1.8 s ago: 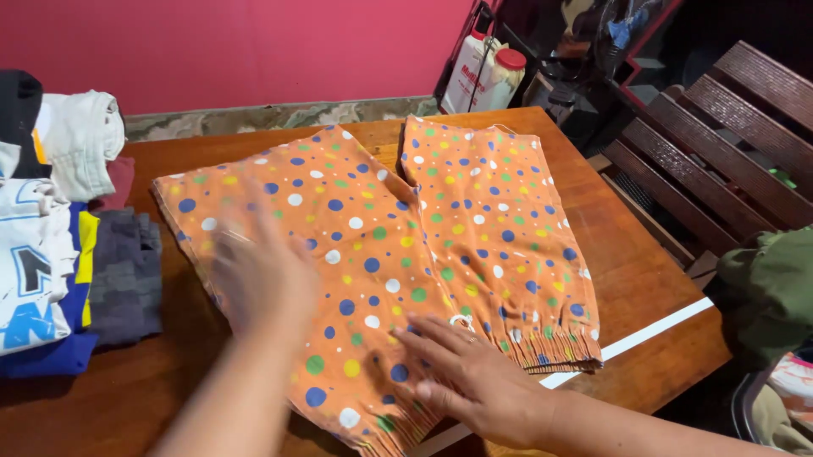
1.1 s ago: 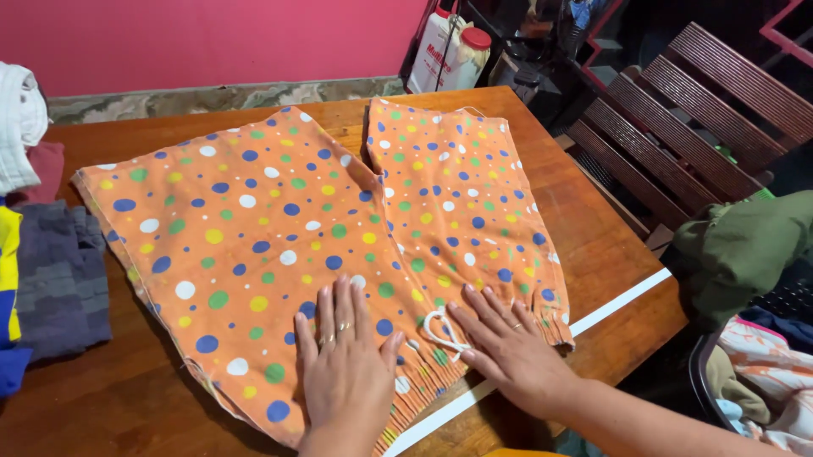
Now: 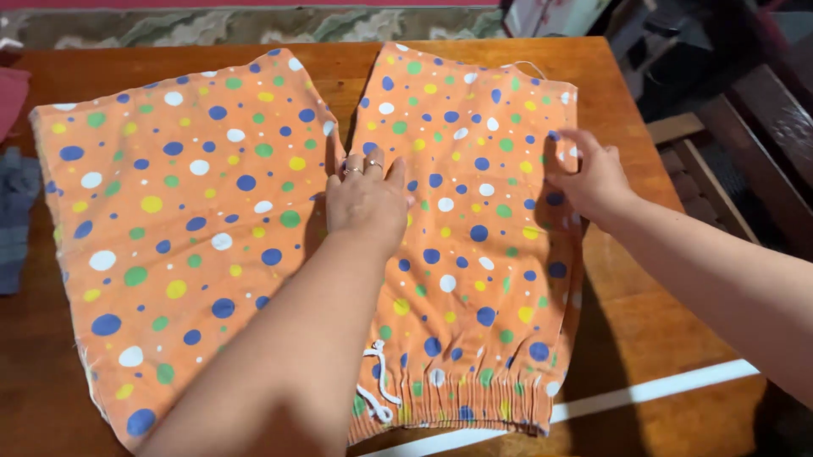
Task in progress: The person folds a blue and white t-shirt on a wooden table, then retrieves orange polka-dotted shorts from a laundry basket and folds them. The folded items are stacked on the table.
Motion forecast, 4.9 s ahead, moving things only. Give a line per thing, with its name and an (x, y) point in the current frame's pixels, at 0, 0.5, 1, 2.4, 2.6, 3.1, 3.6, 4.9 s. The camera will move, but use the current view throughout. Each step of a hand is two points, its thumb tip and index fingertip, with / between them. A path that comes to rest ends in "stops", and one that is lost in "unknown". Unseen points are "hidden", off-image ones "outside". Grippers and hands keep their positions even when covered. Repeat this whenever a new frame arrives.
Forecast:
orange polka-dotted shorts: (305, 235) (305, 235) (305, 235) (323, 260) (327, 250) (430, 247) (387, 247) (387, 247)
left hand: (408, 195)/(398, 161) (431, 251)/(415, 192) (453, 374)/(456, 318) (123, 281)/(97, 262) (123, 226)/(136, 222) (428, 240)/(392, 187) (381, 382)/(384, 320) (346, 435)/(345, 370)
right hand: (544, 179)/(559, 141) (490, 214)/(495, 163) (479, 265)/(482, 212) outside outside (433, 391)/(405, 416) (438, 381)/(426, 371) (409, 308)/(403, 249)

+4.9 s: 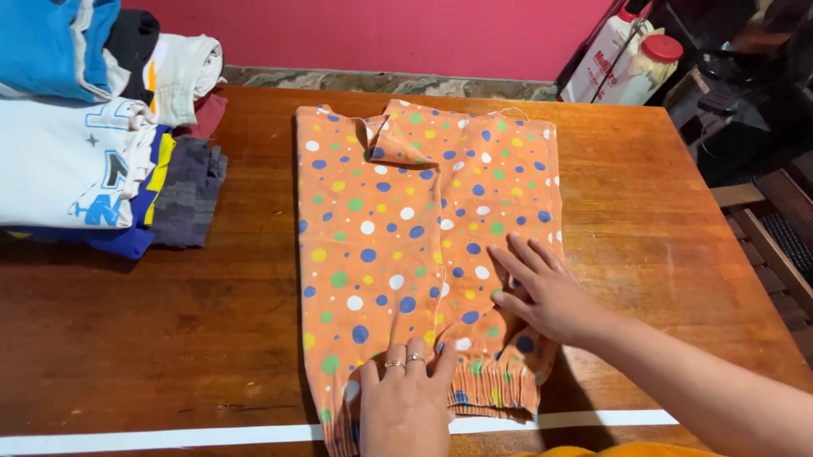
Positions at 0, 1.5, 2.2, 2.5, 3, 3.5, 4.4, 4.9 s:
orange polka-dotted shorts: (429, 254) (443, 250) (450, 250) (451, 250) (451, 250) (450, 240) (462, 256) (466, 256)
left hand: (445, 403)/(446, 347) (521, 379)/(524, 368) (537, 399)/(542, 388) (526, 410)/(530, 397) (525, 379)/(531, 378) (545, 352)/(524, 322) (548, 362)/(539, 326) (533, 383)/(542, 358)
right hand: (499, 302)/(495, 253) (522, 321)/(522, 305) (559, 347)/(554, 353) (542, 374)/(541, 380) (535, 320)/(541, 332) (522, 260)/(522, 260) (544, 242)/(543, 248) (552, 218)/(547, 214)

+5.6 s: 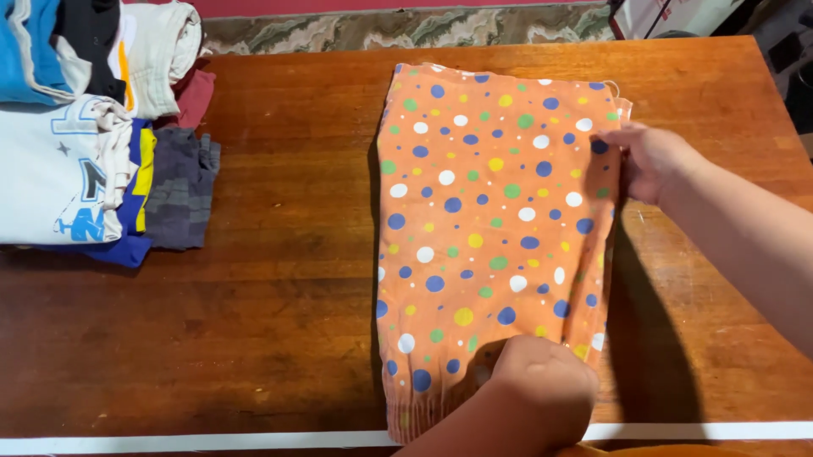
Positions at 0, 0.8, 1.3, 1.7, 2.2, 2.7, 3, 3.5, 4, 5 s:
orange polka-dotted shorts: (495, 235) (508, 223) (491, 237) (491, 237) (491, 237) (491, 237) (491, 237) (491, 237) (471, 279) (480, 217)
left hand: (582, 417)/(548, 409) (526, 270)/(523, 242) (449, 210)/(433, 213) (428, 98)/(384, 86) (434, 161)/(425, 112) (503, 302)/(495, 233) (495, 349)/(488, 284) (456, 405)/(453, 349) (411, 407)/(443, 376) (409, 273)/(407, 266)
right hand: (609, 136)/(601, 135) (606, 160)/(627, 127) (535, 233)/(534, 178) (554, 216)/(563, 149) (543, 213)/(542, 157) (540, 324)/(522, 253) (553, 358)/(540, 293) (585, 443)/(529, 377) (575, 441)/(538, 385) (619, 281)/(618, 232)

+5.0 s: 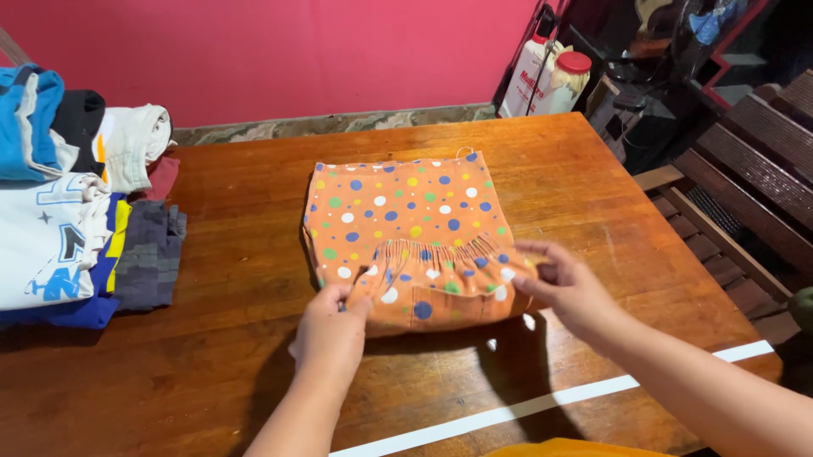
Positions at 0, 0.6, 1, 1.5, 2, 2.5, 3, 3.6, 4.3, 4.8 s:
orange polka-dotted shorts: (413, 254) (415, 267) (415, 271) (416, 276) (412, 310) (419, 290) (416, 291) (417, 304) stops
left hand: (363, 305)/(360, 303) (377, 346)/(368, 354) (399, 353)/(384, 293) (430, 400)/(428, 304) (404, 422)/(437, 373) (370, 298)/(354, 275) (359, 291)/(354, 312) (353, 312)/(342, 347) (421, 330)/(402, 288) (383, 352)/(362, 307)
right hand: (521, 283)/(514, 249) (528, 320)/(522, 282) (517, 327)/(526, 264) (506, 414)/(462, 305) (543, 400)/(485, 362) (521, 272)/(507, 252) (512, 274)/(498, 276) (511, 290)/(501, 301) (476, 327)/(464, 284) (505, 335)/(492, 290)

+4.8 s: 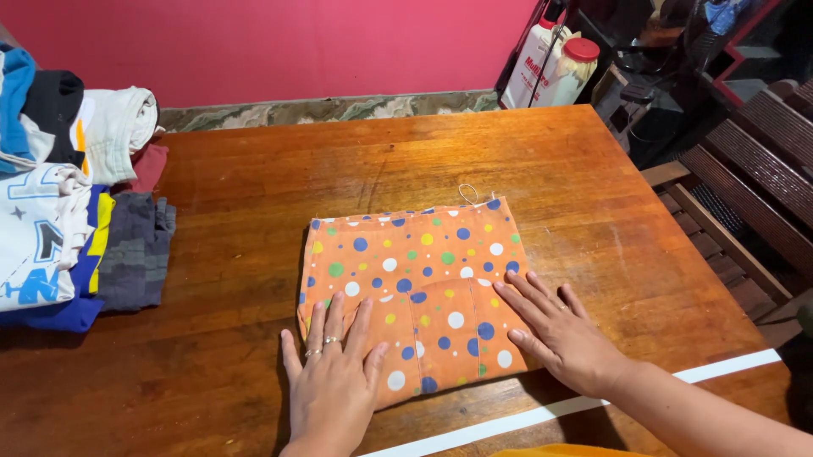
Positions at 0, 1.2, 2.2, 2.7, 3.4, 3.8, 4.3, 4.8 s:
orange polka-dotted shorts: (417, 302) (423, 299) (377, 279) (377, 279) (374, 317) (307, 452) outside hidden
left hand: (385, 350)/(364, 303) (335, 303)/(335, 275) (413, 233)/(397, 187) (345, 286)/(312, 250) (359, 299)/(298, 280) (329, 401)/(269, 375) (248, 454)/(236, 427) (16, 430)/(30, 400)
right hand: (512, 335)/(498, 288) (531, 279)/(527, 261) (438, 248)/(428, 209) (465, 262)/(460, 219) (465, 268)/(504, 263) (455, 364)/(466, 343) (441, 363)/(434, 332) (337, 326)/(335, 295)

